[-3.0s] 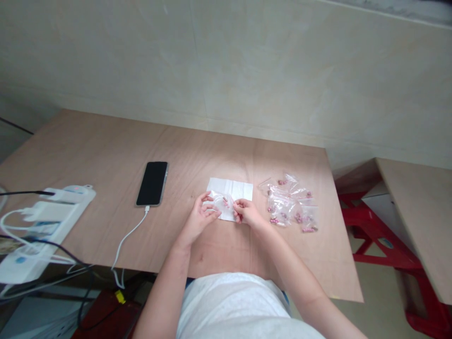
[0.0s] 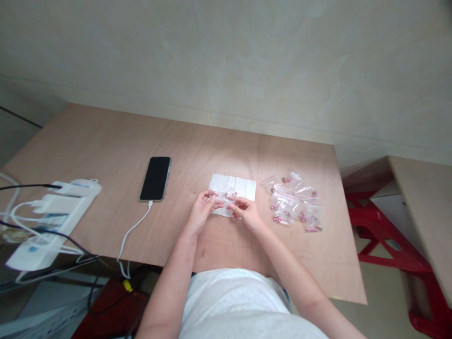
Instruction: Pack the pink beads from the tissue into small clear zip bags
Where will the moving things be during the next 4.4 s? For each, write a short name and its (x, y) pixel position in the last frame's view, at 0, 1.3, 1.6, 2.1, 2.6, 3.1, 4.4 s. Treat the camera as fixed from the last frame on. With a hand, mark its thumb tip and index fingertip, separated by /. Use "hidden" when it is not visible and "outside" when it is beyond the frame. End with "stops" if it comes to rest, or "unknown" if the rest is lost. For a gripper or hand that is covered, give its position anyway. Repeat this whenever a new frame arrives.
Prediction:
small clear zip bag: (225, 200) (227, 194) (229, 200) (238, 222) (233, 232) (240, 232) (239, 228)
left hand: (217, 197)/(215, 195) (226, 199)/(224, 193) (223, 203)/(222, 201) (236, 223)/(237, 215) (230, 213)/(231, 216) (233, 215)/(232, 224) (231, 213)/(230, 218)
right hand: (231, 206)/(228, 200) (234, 200)/(233, 203) (242, 198)/(237, 200) (247, 206)/(250, 197) (248, 214)/(247, 205) (248, 213)/(250, 215) (251, 212)/(253, 214)

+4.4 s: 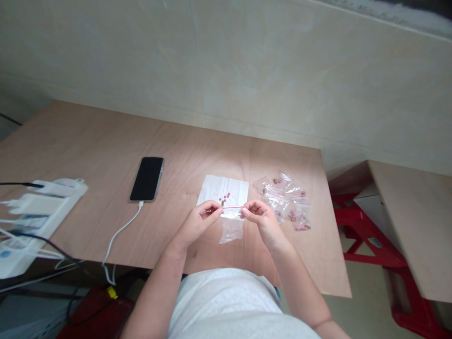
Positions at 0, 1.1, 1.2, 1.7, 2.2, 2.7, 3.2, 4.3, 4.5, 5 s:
small clear zip bag: (232, 225) (226, 232) (225, 229) (227, 226) (227, 224) (213, 168) (212, 163) stops
small clear zip bag: (277, 208) (277, 208) (277, 208) (277, 208) (277, 208) (271, 206) (271, 209) (234, 238) (234, 237) (234, 228)
left hand: (223, 211)/(222, 216) (230, 219)/(230, 225) (228, 218)/(228, 223) (221, 216)/(220, 221) (221, 216)/(221, 221) (205, 172)/(207, 176) (206, 188)/(206, 187) (238, 228)/(236, 240) (238, 228)/(236, 239) (229, 234)/(226, 235)
right hand: (243, 209)/(245, 212) (230, 217)/(231, 221) (230, 217)/(232, 219) (236, 214)/(238, 216) (237, 210)/(241, 214) (276, 200)/(275, 192) (282, 204)/(280, 203) (232, 239)/(241, 238) (236, 236)/(240, 238) (237, 231)/(239, 234)

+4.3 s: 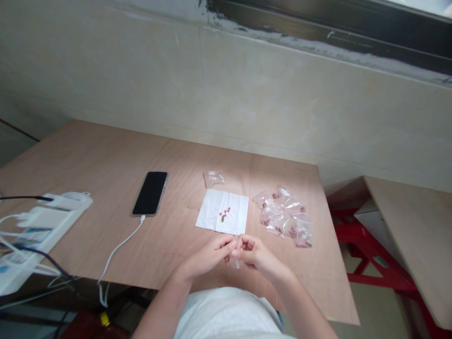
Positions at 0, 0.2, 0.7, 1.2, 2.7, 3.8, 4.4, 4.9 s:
small clear zip bag: (236, 253) (236, 253) (236, 243) (230, 238) (231, 243) (218, 223) (218, 221) (221, 220)
left hand: (240, 243)/(238, 256) (239, 244)/(238, 255) (231, 250)/(228, 251) unknown
right hand: (234, 255)/(243, 254) (238, 252)/(242, 254) (238, 247)/(240, 250) (236, 242)/(239, 247) (236, 243)/(236, 250) (231, 236)/(231, 229) (230, 222)/(233, 226) (230, 222)/(232, 226)

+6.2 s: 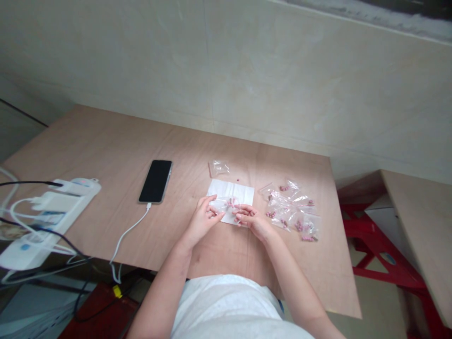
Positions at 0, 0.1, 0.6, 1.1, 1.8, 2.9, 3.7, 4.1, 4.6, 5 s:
small clear zip bag: (220, 169) (220, 169) (220, 169) (220, 169) (220, 169) (222, 163) (224, 157) stops
small clear zip bag: (225, 206) (225, 206) (227, 203) (229, 206) (237, 211) (237, 209) (237, 212) (240, 219) (244, 230) (250, 233)
small pink bead: (238, 180) (238, 180) (238, 180) (238, 180) (238, 180) (238, 180) (227, 160) (231, 187) hidden hidden
left hand: (223, 213)/(219, 198) (224, 213)/(219, 198) (227, 209)/(223, 195) (230, 211)/(227, 196) (205, 200)/(206, 188) (224, 176)/(216, 158) (227, 168)/(229, 167) (229, 192)/(231, 192) (241, 208)/(244, 207) (247, 220)/(246, 222)
right hand: (238, 217)/(236, 208) (237, 215)/(235, 209) (235, 208)/(234, 211) (237, 208)/(234, 212) (243, 212)/(241, 214) (245, 211)/(244, 213) (246, 210)/(245, 213) (255, 210)/(249, 216) (255, 225)/(256, 216) (262, 222)/(263, 219)

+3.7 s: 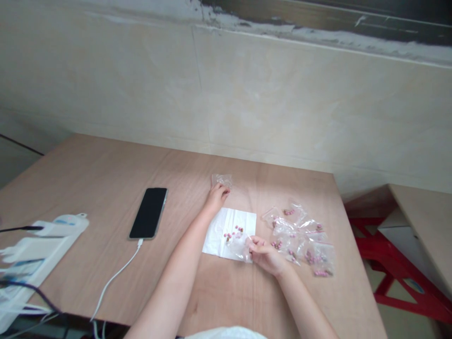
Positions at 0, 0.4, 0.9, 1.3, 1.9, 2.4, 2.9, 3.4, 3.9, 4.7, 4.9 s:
small clear zip bag: (242, 250) (245, 259) (252, 285) (260, 293) (259, 289) (259, 287) (259, 304) (261, 303) (264, 305) (266, 288) (267, 282)
small pink bead: (227, 191) (233, 224) hidden hidden hidden hidden hidden hidden hidden hidden hidden
left hand: (228, 193)/(231, 192) (232, 222)/(233, 222) (246, 248)/(249, 245) (253, 267)/(253, 267) (253, 264)/(253, 267) (250, 259)/(250, 263) (258, 270)/(258, 275) (254, 266)/(250, 277) (258, 267)/(248, 278) (251, 266)/(250, 271) (260, 267)/(260, 265)
right hand: (251, 247)/(250, 249) (262, 248)/(255, 254) (263, 271)/(264, 258) (272, 267)/(272, 262) (271, 263)/(274, 264) (270, 269)/(267, 259) (262, 269)/(262, 270) (266, 270)/(267, 268) (266, 269)/(265, 265) (277, 259)/(277, 257) (272, 258)/(272, 261)

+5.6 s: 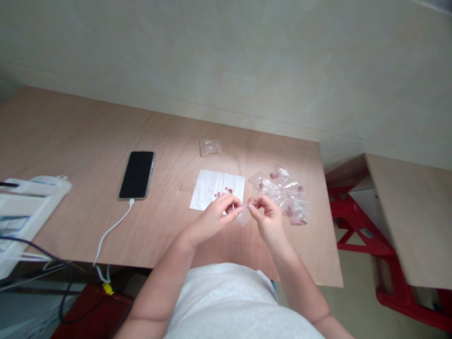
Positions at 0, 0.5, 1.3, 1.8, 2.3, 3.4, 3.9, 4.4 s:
small clear zip bag: (245, 213) (245, 214) (239, 204) (213, 160) stops
small clear zip bag with pink beads: (299, 212) (299, 212) (299, 212) (298, 209) (262, 213) (237, 231) (237, 227) (235, 225)
left hand: (242, 210)/(243, 213) (239, 208)/(239, 212) (226, 194)/(225, 199) (203, 170)/(198, 162) (242, 213)/(242, 217) (242, 243)/(228, 239) (241, 232)/(230, 237) (232, 222)/(223, 229)
right hand: (250, 206)/(251, 209) (250, 204)/(251, 205) (257, 200)/(257, 197) (292, 205)/(311, 198) (259, 220)/(269, 196) (235, 227)/(236, 237) (237, 231)/(239, 234) (244, 225)/(251, 231)

